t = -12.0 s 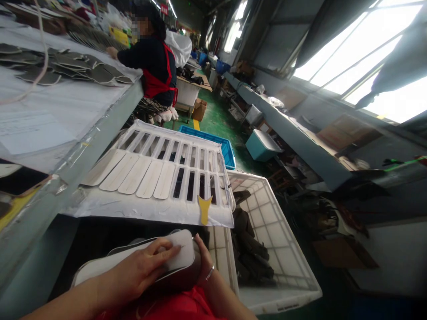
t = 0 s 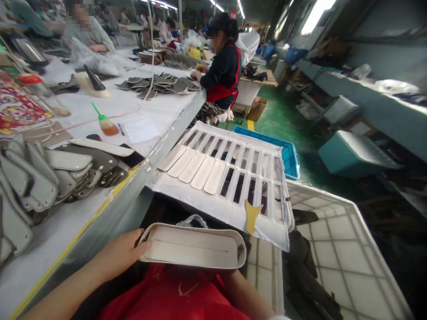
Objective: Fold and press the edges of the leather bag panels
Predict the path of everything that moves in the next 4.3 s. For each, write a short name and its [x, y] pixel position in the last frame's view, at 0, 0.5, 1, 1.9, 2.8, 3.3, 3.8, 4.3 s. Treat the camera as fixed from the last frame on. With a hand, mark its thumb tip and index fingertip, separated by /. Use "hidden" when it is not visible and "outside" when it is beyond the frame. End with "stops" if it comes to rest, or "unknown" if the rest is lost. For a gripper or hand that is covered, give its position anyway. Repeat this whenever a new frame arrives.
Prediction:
grey leather bag with cream oblong panel: [192, 247] [179, 247] [190, 247] stops

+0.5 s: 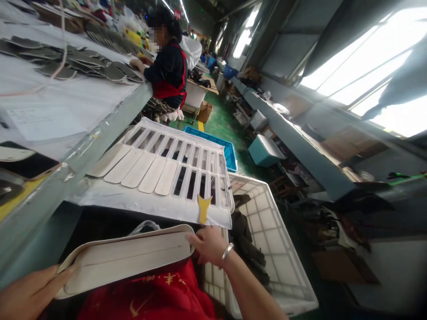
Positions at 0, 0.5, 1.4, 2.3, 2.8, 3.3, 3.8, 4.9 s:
grey leather bag with cream oblong panel: [127, 258] [142, 253] [143, 254] [141, 255] [143, 254] [141, 256] [141, 256] [128, 258]

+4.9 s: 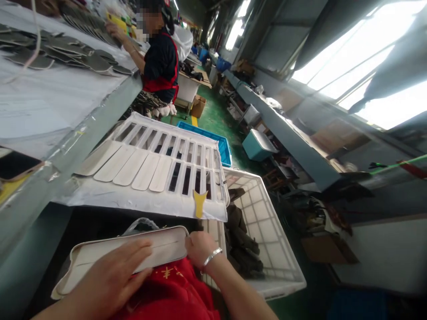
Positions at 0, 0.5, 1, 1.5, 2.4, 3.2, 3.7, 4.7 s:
grey leather bag with cream oblong panel: [123, 256] [121, 259] [120, 258] [134, 252] [128, 257] [133, 258] [129, 262] [124, 261]
left hand: [146, 271]/[153, 252] [166, 269]/[178, 252] [170, 271]/[179, 250] [61, 246]/[60, 254] [113, 245]/[122, 224] [161, 243]/[174, 237] unknown
right hand: [189, 238]/[191, 247] [185, 233]/[188, 249] [181, 238]/[188, 245] [181, 238]/[185, 245] [182, 237]/[184, 225] [179, 239]/[182, 238] [174, 234]/[170, 230] [134, 238]/[126, 238]

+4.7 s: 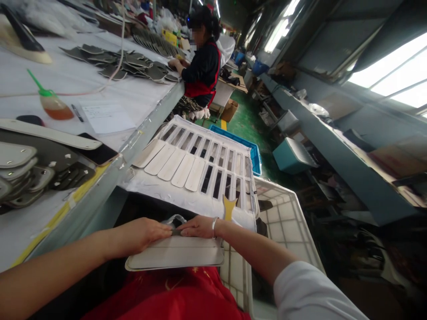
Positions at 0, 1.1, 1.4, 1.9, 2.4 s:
left hand: [156, 239]/[175, 236] [139, 246]/[159, 238] [189, 273]/[196, 259] [199, 264]/[202, 265] [199, 258]/[198, 260]
right hand: [183, 233]/[174, 231] [184, 234]/[174, 231] [222, 271]/[221, 255] [221, 265]/[218, 268] [214, 258]/[211, 279]

